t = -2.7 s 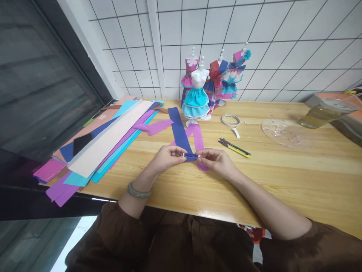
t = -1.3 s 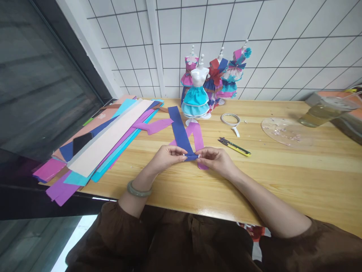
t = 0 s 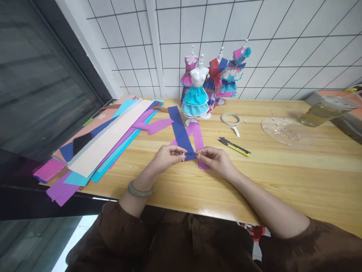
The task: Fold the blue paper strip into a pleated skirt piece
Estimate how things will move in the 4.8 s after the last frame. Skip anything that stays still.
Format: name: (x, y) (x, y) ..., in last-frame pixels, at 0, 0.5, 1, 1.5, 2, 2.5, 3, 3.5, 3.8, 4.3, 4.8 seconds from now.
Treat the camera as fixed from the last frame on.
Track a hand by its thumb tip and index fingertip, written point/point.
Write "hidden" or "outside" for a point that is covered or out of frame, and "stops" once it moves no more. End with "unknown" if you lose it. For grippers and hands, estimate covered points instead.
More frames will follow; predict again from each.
left hand: (187, 158)/(187, 153) (187, 157)/(187, 153) (187, 155)/(187, 154) (187, 154)/(187, 151) (187, 154)/(187, 152) (187, 154)/(187, 149) (186, 152)/(187, 148) (193, 162)/(193, 157) (189, 157)/(190, 159) (190, 159)/(191, 161) (189, 158)/(192, 153)
right hand: (198, 157)/(196, 155) (198, 157)/(195, 156) (198, 157)/(195, 155) (199, 156)/(195, 150) (199, 156)/(197, 154) (199, 158)/(194, 159) (201, 160)/(193, 161) (202, 166)/(190, 165) (199, 164)/(194, 159) (195, 163)/(190, 158) (198, 160)/(195, 161)

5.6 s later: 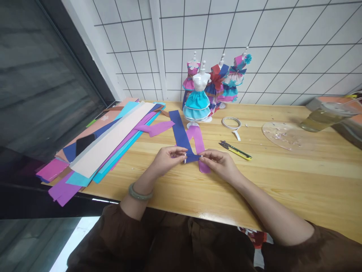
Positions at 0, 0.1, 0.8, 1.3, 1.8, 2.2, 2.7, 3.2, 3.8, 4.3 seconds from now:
left hand: (188, 157)/(188, 151) (187, 157)/(188, 151) (187, 159)/(189, 157) (187, 158)/(188, 155) (187, 158)/(189, 155) (185, 156)/(188, 155) (187, 158)/(188, 155) (186, 157)/(190, 152) (188, 159)/(194, 156) (188, 160)/(193, 156)
right hand: (201, 160)/(198, 156) (201, 160)/(198, 155) (201, 161)/(197, 155) (202, 160)/(200, 155) (203, 159)/(200, 156) (203, 159)/(199, 158) (201, 162)/(199, 157) (202, 161)/(200, 158) (196, 167)/(193, 156) (199, 161)/(196, 159)

